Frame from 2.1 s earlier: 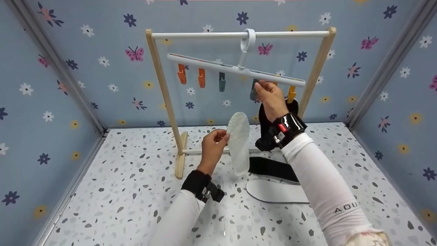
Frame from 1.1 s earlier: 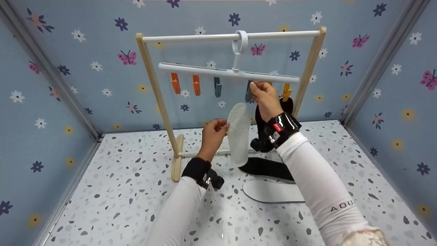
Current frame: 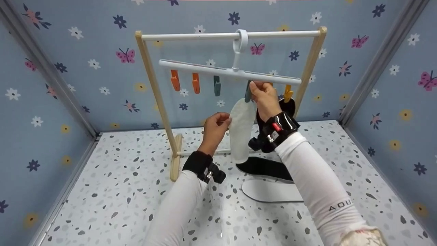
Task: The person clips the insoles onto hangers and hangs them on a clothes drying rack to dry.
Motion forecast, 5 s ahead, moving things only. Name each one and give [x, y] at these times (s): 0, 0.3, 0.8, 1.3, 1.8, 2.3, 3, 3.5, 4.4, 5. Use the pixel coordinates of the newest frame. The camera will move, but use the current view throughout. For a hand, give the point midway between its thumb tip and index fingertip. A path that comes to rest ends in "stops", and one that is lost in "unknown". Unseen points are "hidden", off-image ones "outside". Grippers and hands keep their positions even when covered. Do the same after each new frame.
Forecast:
pale greenish-white insole: [240, 130] [241, 129] [241, 128] [244, 120] stops
left hand: [227, 115] [226, 113] [227, 113] [222, 120] [223, 126] [224, 133] [221, 147] [217, 153] [213, 162] [210, 167]
right hand: [246, 81] [246, 81] [245, 82] [245, 82] [249, 91] [253, 101] [259, 124] [260, 152] [272, 163] [274, 163]

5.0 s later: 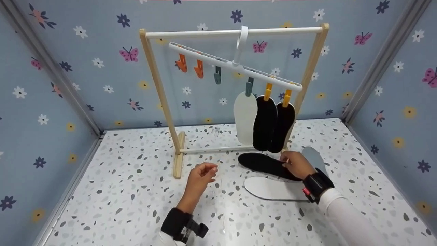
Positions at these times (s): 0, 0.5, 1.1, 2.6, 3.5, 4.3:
black insole: [269, 166] [262, 159] [249, 152] [237, 142] [235, 138] [233, 136]
left hand: [212, 164] [207, 153] [205, 119] [211, 72] [215, 66] [218, 72]
right hand: [276, 160] [270, 158] [257, 154] [244, 146] [241, 144] [237, 143]

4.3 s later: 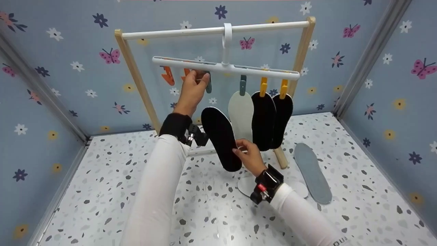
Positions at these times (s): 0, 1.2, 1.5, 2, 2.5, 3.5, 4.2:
black insole: [222, 138] [223, 133] [221, 132] [223, 130] [224, 130] [218, 127] [205, 119]
right hand: [228, 144] [228, 141] [226, 140] [228, 139] [228, 137] [225, 135] [234, 144]

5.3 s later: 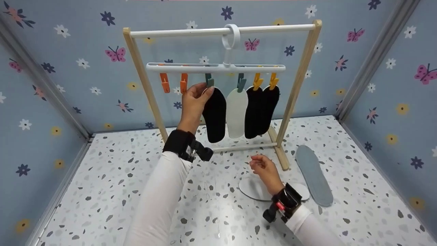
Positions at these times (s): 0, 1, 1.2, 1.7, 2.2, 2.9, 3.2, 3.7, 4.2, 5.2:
gray insole: [314, 175] [314, 175] [314, 175] [314, 175] [310, 172] [311, 174] [313, 174] [305, 153] [275, 162] [220, 155]
left hand: [206, 83] [187, 83] [182, 78] [182, 76] [182, 75] [183, 77] [186, 78] [188, 80] stops
right hand: [246, 157] [252, 160] [257, 159] [284, 156] [307, 163] [314, 168] [316, 166] [309, 149] [278, 158] [224, 151]

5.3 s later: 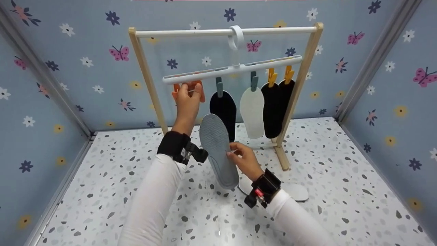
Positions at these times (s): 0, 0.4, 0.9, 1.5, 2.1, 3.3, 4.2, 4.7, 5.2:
gray insole: [218, 150] [211, 145] [210, 140] [207, 137] [206, 136] [200, 124] stops
left hand: [194, 80] [194, 81] [193, 80] [192, 80] [191, 81] [190, 81] [191, 86] [188, 94] [176, 101]
right hand: [222, 147] [215, 143] [214, 138] [211, 136] [210, 134] [225, 156] [246, 170] [252, 172] [257, 175]

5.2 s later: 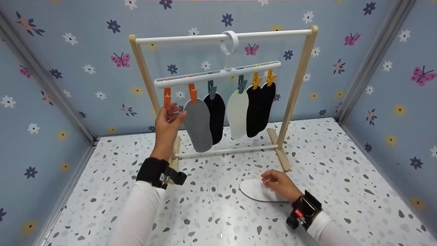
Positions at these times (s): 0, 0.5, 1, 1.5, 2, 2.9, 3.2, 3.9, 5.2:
white insole: [268, 191] [268, 191] [268, 191] [271, 191] [272, 191] [258, 190] [241, 187] [209, 168] [189, 151]
left hand: [177, 105] [168, 101] [163, 91] [164, 90] [163, 91] [165, 92] stops
right hand: [258, 177] [264, 176] [266, 180] [271, 185] [272, 186] [259, 184] [243, 183] [213, 167] [194, 154]

